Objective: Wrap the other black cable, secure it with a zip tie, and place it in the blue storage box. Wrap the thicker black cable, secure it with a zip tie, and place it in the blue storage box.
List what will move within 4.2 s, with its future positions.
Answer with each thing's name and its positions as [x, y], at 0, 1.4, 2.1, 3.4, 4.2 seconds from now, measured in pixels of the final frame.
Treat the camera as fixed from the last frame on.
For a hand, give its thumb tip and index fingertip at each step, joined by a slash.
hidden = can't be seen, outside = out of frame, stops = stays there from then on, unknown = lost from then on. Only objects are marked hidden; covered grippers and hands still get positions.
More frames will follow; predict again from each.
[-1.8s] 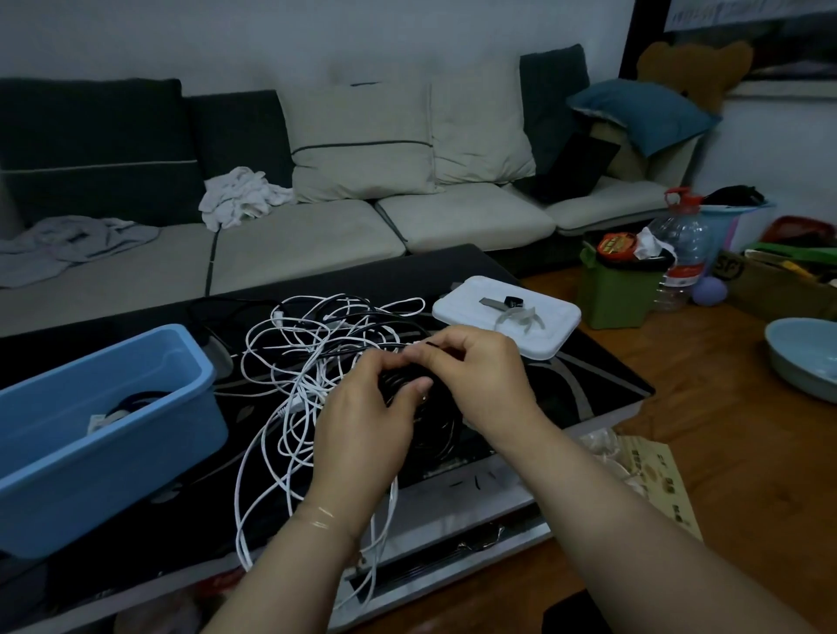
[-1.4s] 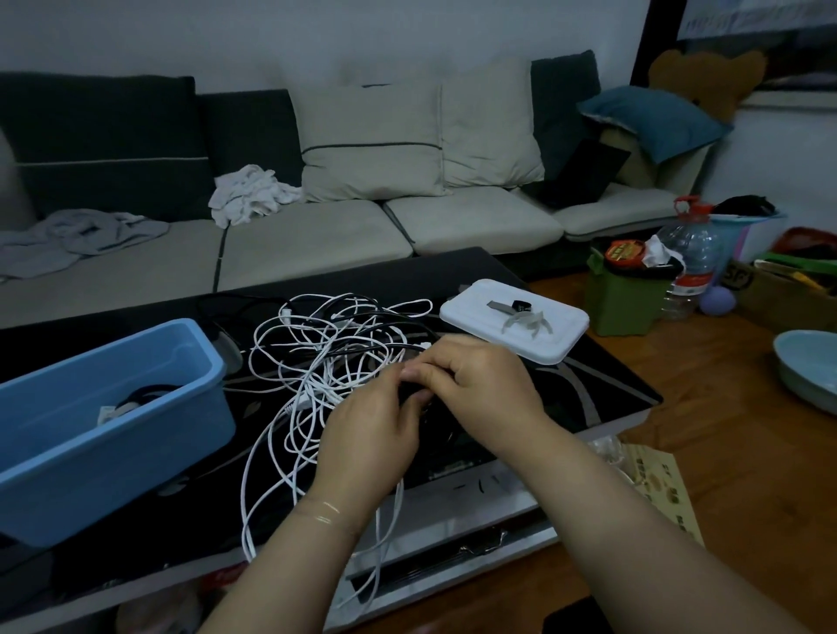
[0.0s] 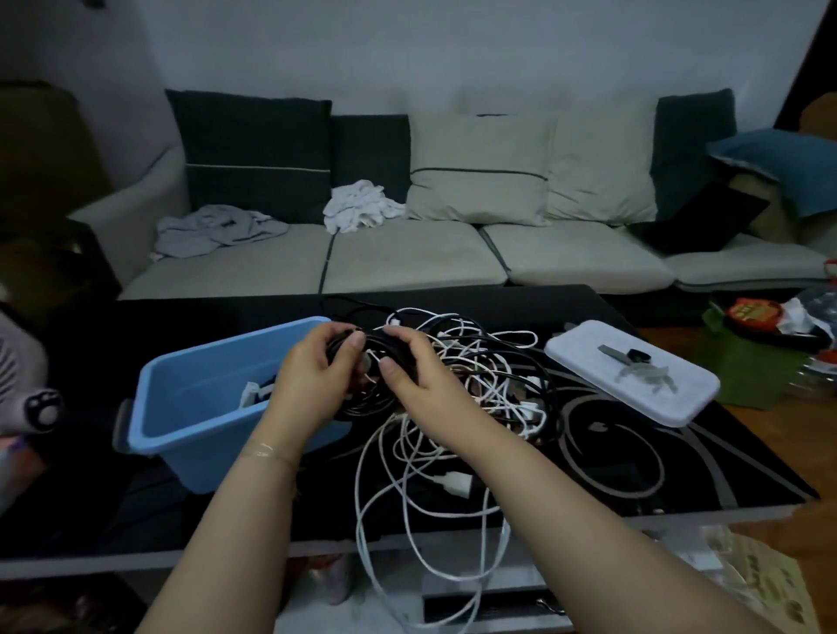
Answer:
coiled black cable: [368, 373] [213, 400] stops
thick black HDMI cable: [530, 373] [530, 373] [537, 404] [545, 474] [527, 507]
left hand: [363, 333]/[369, 335] [254, 339]/[257, 352] [372, 334]/[375, 354] [530, 467]/[535, 480] [416, 367]/[440, 370]
right hand: [382, 361]/[385, 329] [406, 324]/[399, 319] [474, 305]/[482, 317] [525, 368]/[501, 383] [530, 452]/[521, 462]

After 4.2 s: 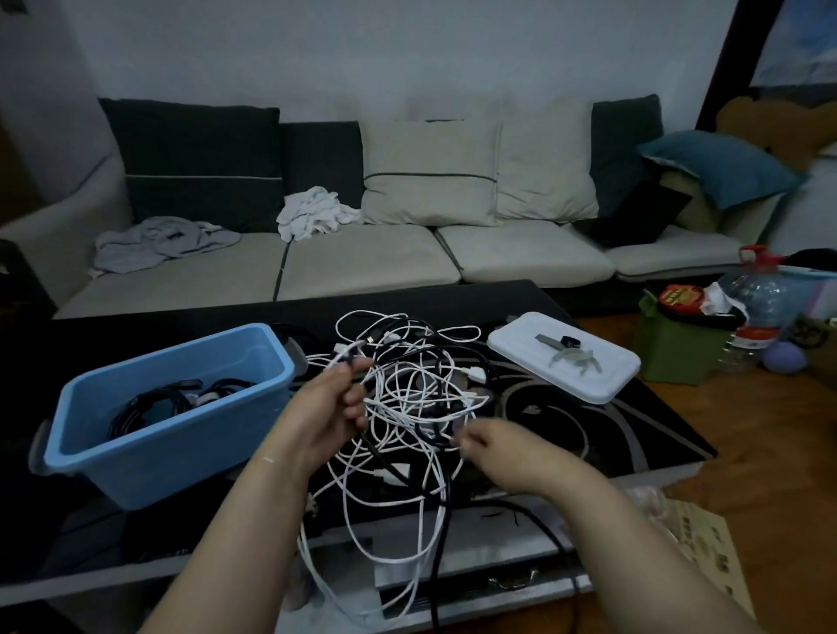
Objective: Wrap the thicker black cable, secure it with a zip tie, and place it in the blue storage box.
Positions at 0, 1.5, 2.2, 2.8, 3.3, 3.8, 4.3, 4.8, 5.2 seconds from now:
thick black HDMI cable: [438, 481] [393, 427] [440, 355] [446, 380] [435, 371] [389, 399] [421, 416] [428, 447] [406, 422]
tangle of white cables: [403, 405] [403, 405] [406, 403] [401, 408] [399, 411] [377, 403] stops
left hand: [350, 364]/[372, 366] [367, 359]/[383, 366] [378, 354]/[363, 381] [410, 379]/[405, 421] [398, 374]/[400, 401] [384, 431]/[384, 435] [408, 450]/[434, 421] [444, 436]/[448, 450] [413, 462]/[426, 426]
right hand: [459, 436]/[453, 447] [386, 438]/[377, 455] [455, 367]/[451, 383] [419, 371]/[418, 381] [407, 355]/[405, 372] [418, 304]/[426, 323] [428, 362]/[441, 389] [411, 395]/[441, 422] [465, 350]/[457, 401]

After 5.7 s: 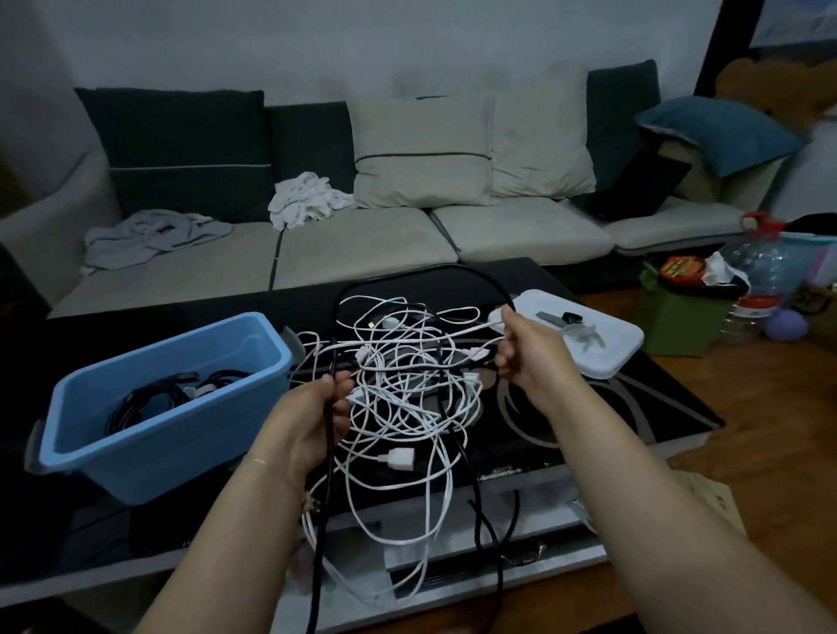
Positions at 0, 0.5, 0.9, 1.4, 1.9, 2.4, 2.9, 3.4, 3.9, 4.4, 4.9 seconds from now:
thick black HDMI cable: [412, 379] [418, 380] [405, 387] [410, 396] [444, 423] [426, 452] [424, 459] [406, 445] [407, 407] [426, 323] [402, 427]
left hand: [335, 381]/[352, 375] [335, 380]/[341, 355] [372, 407]/[364, 359] [360, 337]/[376, 370] [390, 345]/[423, 379] [425, 393]/[441, 399] [329, 351]/[339, 346] [360, 349]/[384, 356] [374, 362]/[380, 342] [384, 319]/[384, 352] [386, 337]/[406, 329]
right hand: [497, 308]/[495, 333] [516, 289]/[504, 324] [462, 274]/[440, 293] [508, 361]/[497, 364] [445, 428]/[425, 418] [408, 386]/[386, 411] [438, 496]/[438, 511] [393, 432]/[385, 446] [422, 391]/[418, 418] [475, 320]/[467, 318] [427, 468]/[395, 408]

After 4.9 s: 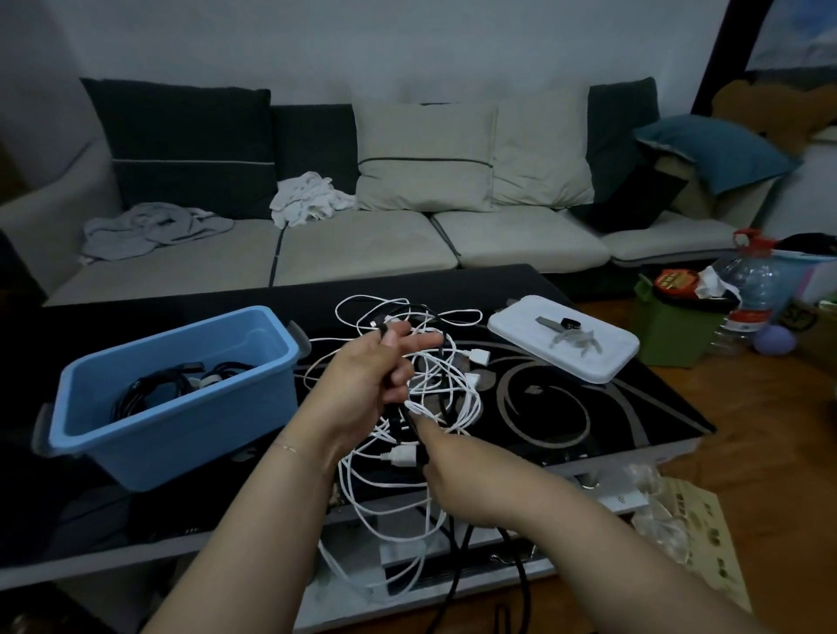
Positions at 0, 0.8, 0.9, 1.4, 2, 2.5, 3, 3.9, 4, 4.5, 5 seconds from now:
thick black HDMI cable: [408, 421] [461, 448] [462, 449] [426, 443] [418, 415] [421, 401] [421, 419] [441, 404] [436, 402] [415, 390] [394, 394]
left hand: [396, 332]/[415, 326] [456, 387]/[443, 408] [463, 392]/[441, 417] [468, 382]/[452, 419] [407, 331]/[454, 329] [423, 343]/[440, 371] [434, 381]/[419, 386] [438, 338]/[475, 373] [421, 331]/[470, 360] [388, 324]/[423, 317] [369, 314]/[395, 311]
right hand: [431, 461]/[401, 402] [435, 423]/[446, 431] [441, 422]/[444, 422] [458, 383]/[450, 386] [438, 372]/[422, 391] [425, 461]/[405, 399] [431, 449]/[423, 439] [471, 352]/[467, 380] [464, 356]/[457, 381] [414, 422]/[403, 410] [416, 434]/[400, 403]

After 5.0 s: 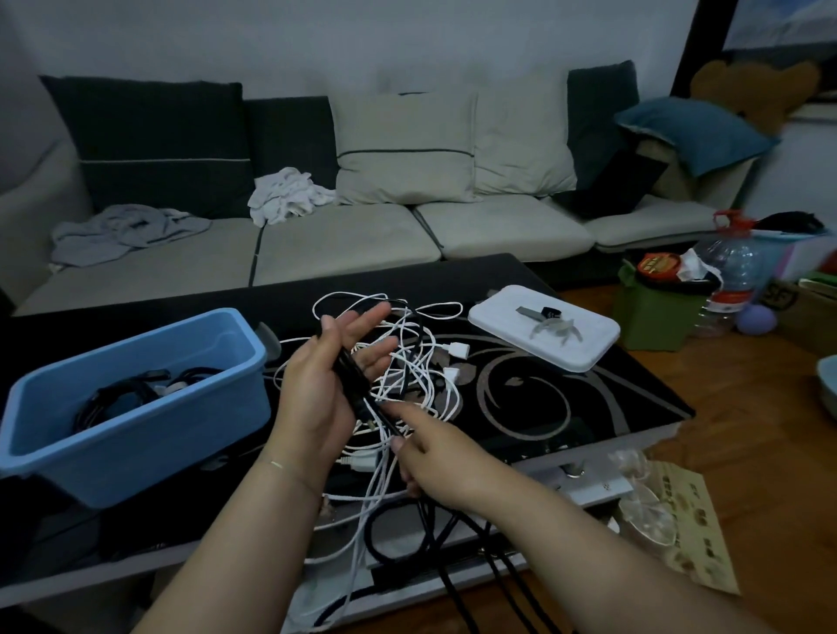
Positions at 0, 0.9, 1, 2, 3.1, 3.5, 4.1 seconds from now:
thick black HDMI cable: [362, 395] [425, 390] [429, 390] [452, 461] [488, 431] [495, 433] [442, 410]
left hand: [330, 313]/[361, 308] [461, 395]/[455, 352] [462, 400]/[450, 363] [499, 427]/[464, 432] [495, 363]/[506, 445] [501, 367]/[532, 416] [435, 339]/[480, 332]
right hand: [387, 434]/[371, 403] [431, 483]/[417, 487] [439, 488]/[425, 483] [456, 565]/[443, 556] [529, 382]/[535, 411] [528, 356]/[512, 413] [473, 392]/[443, 425]

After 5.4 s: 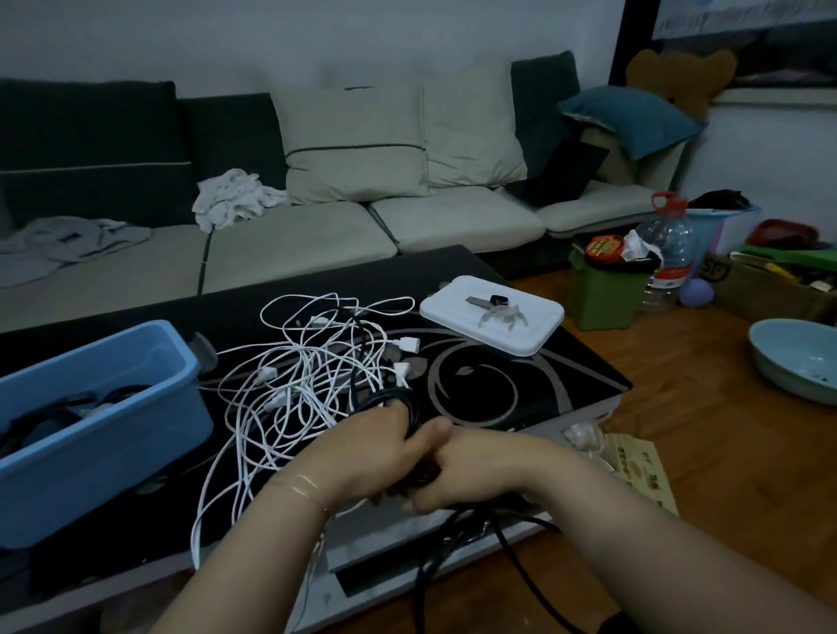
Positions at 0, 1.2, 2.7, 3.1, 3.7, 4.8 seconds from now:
thick black HDMI cable: [405, 431] [423, 462] [364, 396] [386, 421] [439, 439] [386, 382]
left hand: [454, 420]/[406, 443] [432, 463]/[410, 497] [329, 307]/[391, 311] [400, 334]/[402, 327] [453, 481]/[416, 455] [357, 317]/[415, 317]
right hand: [402, 496]/[391, 491] [446, 464]/[443, 436] [412, 461]/[413, 457] [394, 448]/[404, 450] [460, 429]/[456, 394] [495, 477]/[469, 440]

